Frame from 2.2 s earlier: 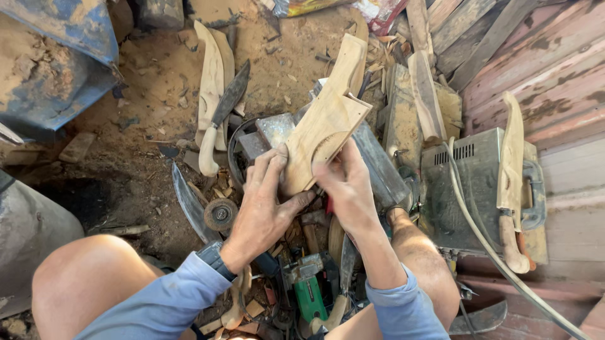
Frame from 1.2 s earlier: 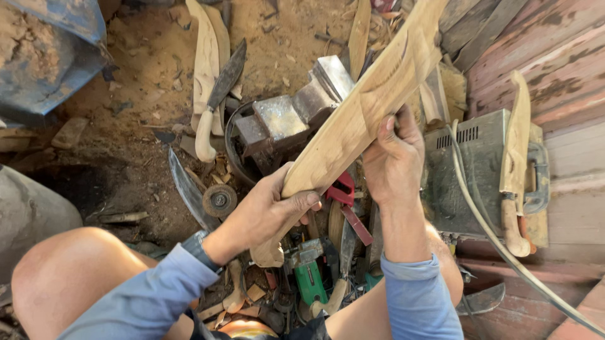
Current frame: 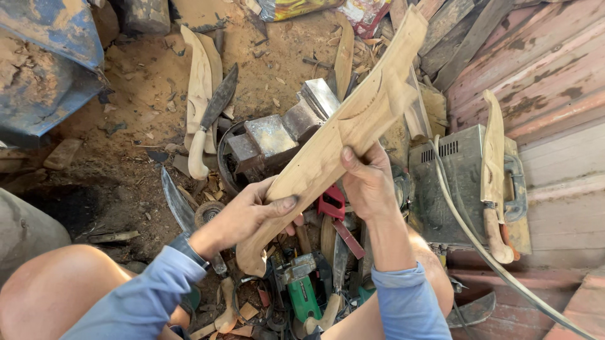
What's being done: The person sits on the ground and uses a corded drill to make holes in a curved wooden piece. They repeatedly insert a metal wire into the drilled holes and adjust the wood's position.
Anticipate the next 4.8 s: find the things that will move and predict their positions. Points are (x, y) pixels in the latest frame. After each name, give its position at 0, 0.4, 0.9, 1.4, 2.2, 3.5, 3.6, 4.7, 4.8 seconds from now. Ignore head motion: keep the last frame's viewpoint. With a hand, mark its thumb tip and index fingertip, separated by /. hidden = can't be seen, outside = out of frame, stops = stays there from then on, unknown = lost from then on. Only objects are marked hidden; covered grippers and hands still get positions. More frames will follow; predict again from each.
curved carved wooden sheath: (336, 144) (351, 158) (337, 238) (270, 138) (237, 91) (271, 214) (268, 219) (217, 128) (215, 126)
left hand: (295, 201)/(302, 189) (254, 143)/(277, 169) (284, 182)/(297, 189) (266, 144)/(264, 118) (254, 124)/(256, 121) (278, 202)/(291, 186) (280, 208)/(291, 187) (200, 89)/(224, 85) (198, 89)/(223, 84)
right hand: (347, 155)/(348, 130) (313, 175)/(340, 146) (318, 233)/(315, 217) (286, 216)/(287, 182) (284, 197)/(292, 164) (273, 236)/(274, 220) (273, 230)/(274, 206) (275, 231)/(277, 187) (276, 230)/(279, 186)

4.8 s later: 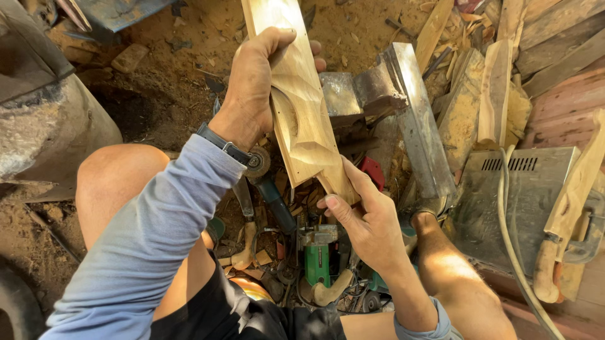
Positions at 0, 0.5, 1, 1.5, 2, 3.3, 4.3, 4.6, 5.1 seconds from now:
curved carved wooden sheath: (293, 80) (293, 85) (298, 90) (305, 87) (346, 83) (358, 87) (333, 102) (332, 102) (336, 98)
left hand: (287, 38)/(307, 40) (289, 34)/(304, 36) (294, 34)/(330, 33) (310, 40)/(330, 34) (354, 61)/(335, 16) (363, 84)/(346, 42) (312, 25)/(358, 29) (316, 30)/(355, 32) (349, 54)/(355, 34)
right hand: (329, 198)/(339, 157) (329, 200)/(342, 157) (366, 178)/(330, 169) (345, 185)/(321, 168) (322, 178)/(330, 162) (323, 192)/(323, 170) (324, 215)/(313, 186) (325, 214)/(314, 185) (324, 196)/(320, 164)

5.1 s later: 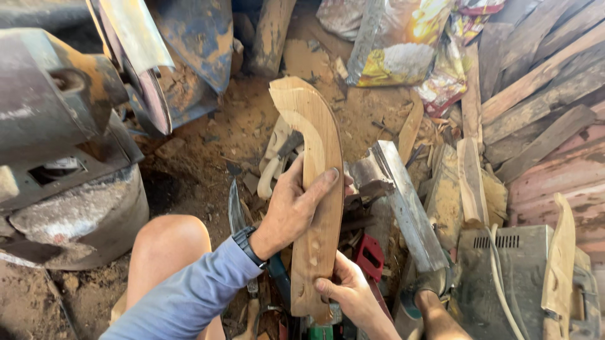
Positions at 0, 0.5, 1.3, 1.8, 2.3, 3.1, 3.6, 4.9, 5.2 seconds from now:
curved carved wooden sheath: (323, 198) (317, 198) (291, 206) (281, 207) (275, 201) (272, 210) (276, 212) (314, 198) (314, 196)
left hand: (331, 173)/(334, 159) (321, 165)/(327, 155) (272, 136)/(283, 142) unknown
right hand: (316, 279)/(311, 251) (316, 278)/(312, 248) (315, 285)/(324, 239) (296, 301)/(320, 239) (309, 296)/(308, 267) (326, 287)/(295, 273) (322, 300)/(294, 275) (318, 273)/(314, 249) (312, 276)/(310, 252)

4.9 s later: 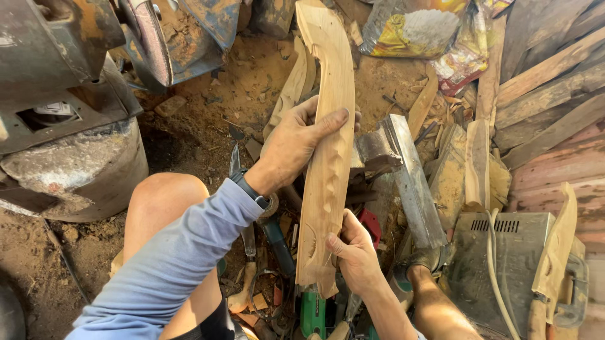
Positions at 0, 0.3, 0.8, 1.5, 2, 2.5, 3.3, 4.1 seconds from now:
curved carved wooden sheath: (331, 156) (330, 154) (340, 171) (337, 169) (327, 151) (335, 143) (327, 143) (316, 144)
left hand: (340, 112)/(348, 105) (341, 118)/(349, 112) (358, 137)/(366, 118) (361, 138)/(360, 127) (333, 119)/(334, 114) (337, 130)/(340, 118) (332, 129)/(332, 123) (320, 125)/(321, 117)
right hand: (328, 233)/(325, 210) (321, 237)/(320, 213) (329, 265)/(316, 237) (313, 248)/(318, 217) (308, 239)/(344, 197) (300, 234)/(359, 195) (298, 234)/(354, 197) (299, 237)/(348, 195)

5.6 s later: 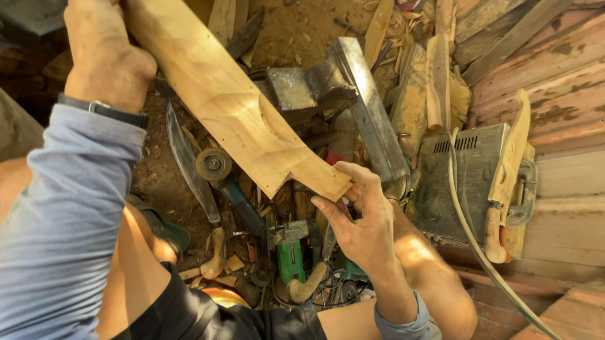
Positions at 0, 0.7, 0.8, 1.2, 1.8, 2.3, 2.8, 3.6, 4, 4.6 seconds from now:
curved carved wooden sheath: (222, 94) (220, 83) (224, 87) (225, 77) (277, 120) (319, 97) (326, 89) (324, 91) (322, 91) (341, 103)
right hand: (316, 201)/(341, 165) (328, 196)/(352, 171) (329, 196)/(353, 171) (325, 200)/(351, 174) (279, 184)/(282, 159) (295, 169)/(299, 141) (300, 164)/(310, 145) (307, 160)/(319, 157) (301, 166)/(312, 153) (305, 165)/(310, 138)

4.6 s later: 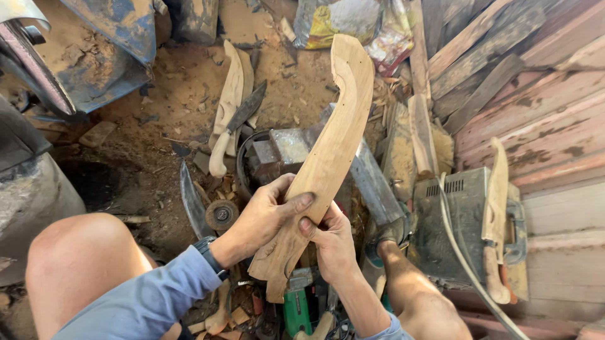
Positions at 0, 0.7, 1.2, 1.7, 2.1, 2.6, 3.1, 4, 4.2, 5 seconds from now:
curved carved wooden sheath: (326, 165) (322, 177) (338, 202) (409, 301) (436, 311) (434, 281) (293, 194) (268, 214) (273, 215) (272, 218)
teal corded drill: (371, 325) (371, 325) (371, 325) (371, 325) (375, 330) (452, 338) (453, 213) (344, 204) (344, 193) (335, 195)
left hand: (309, 197)/(312, 190) (312, 206)/(312, 198) (330, 217)/(326, 213) (396, 307)/(381, 295) (422, 319)/(403, 304) (431, 286)/(417, 280) (297, 197)/(293, 197) (272, 213)/(265, 216) (273, 216)/(267, 218) (274, 220)/(267, 225)
right hand: (300, 220)/(304, 195) (303, 226)/(302, 206) (384, 263)/(401, 242) (371, 323)/(366, 328) (368, 321)/(362, 316) outside/(425, 329) (430, 242)/(434, 214) (335, 232)/(332, 210) (334, 224)/(330, 200) (327, 224)/(325, 200)

